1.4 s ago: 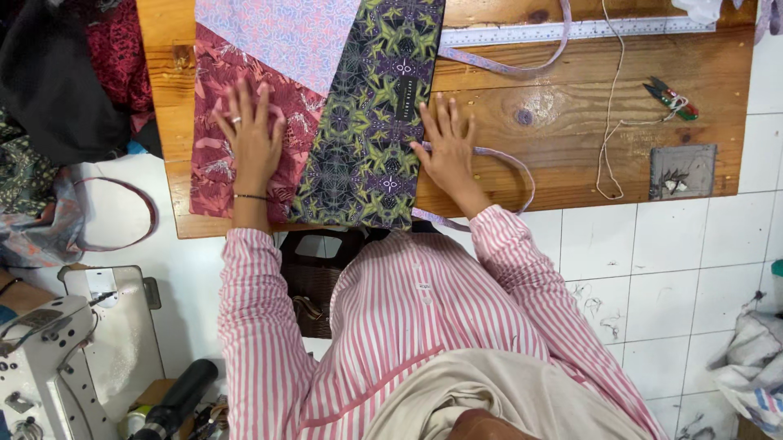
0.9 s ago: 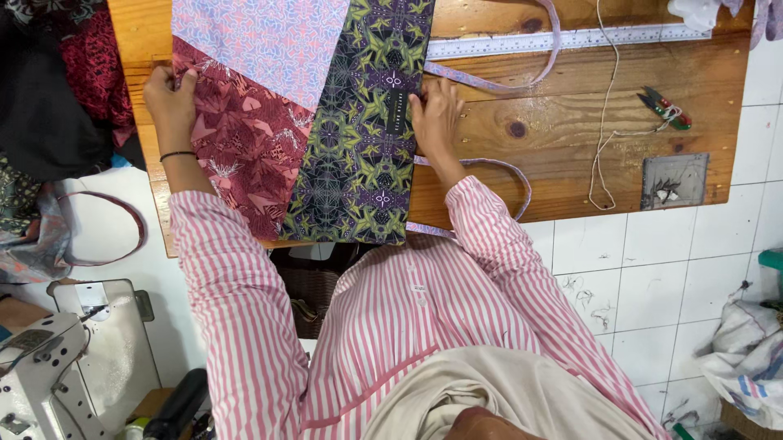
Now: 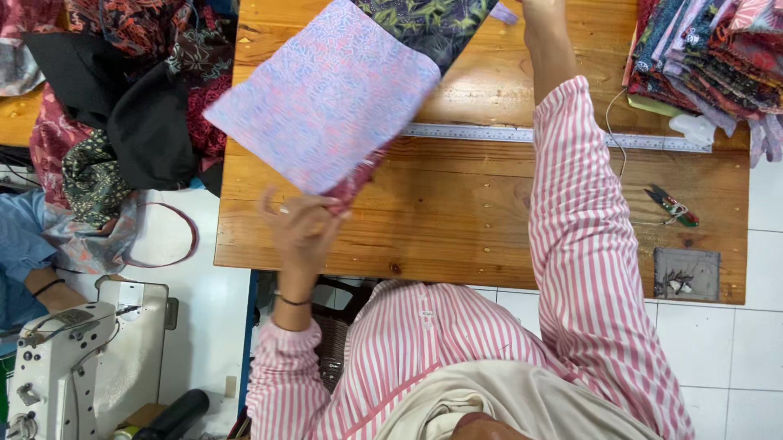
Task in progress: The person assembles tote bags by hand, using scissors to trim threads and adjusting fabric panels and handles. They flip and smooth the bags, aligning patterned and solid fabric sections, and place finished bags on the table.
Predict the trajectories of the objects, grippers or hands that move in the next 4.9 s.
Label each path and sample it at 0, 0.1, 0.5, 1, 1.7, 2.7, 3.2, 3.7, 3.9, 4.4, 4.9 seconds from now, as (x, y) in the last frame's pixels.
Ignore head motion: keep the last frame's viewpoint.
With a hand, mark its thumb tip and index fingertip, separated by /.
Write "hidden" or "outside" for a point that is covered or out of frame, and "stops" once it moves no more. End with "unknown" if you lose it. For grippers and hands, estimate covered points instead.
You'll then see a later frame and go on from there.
patchwork tote bag with lilac handles: (361, 86) (382, 99) (431, 171) (435, 175) (414, 168) (446, 131) outside hidden hidden hidden hidden
black and red bag with red handles: (157, 127) (157, 127) (157, 127) (157, 127) (157, 127) (157, 127) (157, 127) (157, 127) (157, 127) (263, 107) (405, 213)
left hand: (348, 213)/(337, 214) (410, 240)/(404, 235) (381, 169)/(382, 167) (355, 107)/(346, 115) (366, 154)/(339, 126) (348, 200)/(338, 183) (344, 204)/(340, 193) (230, 118)/(210, 110) (184, 110)/(136, 85) (361, 151)/(360, 137) (381, 231)/(361, 207)

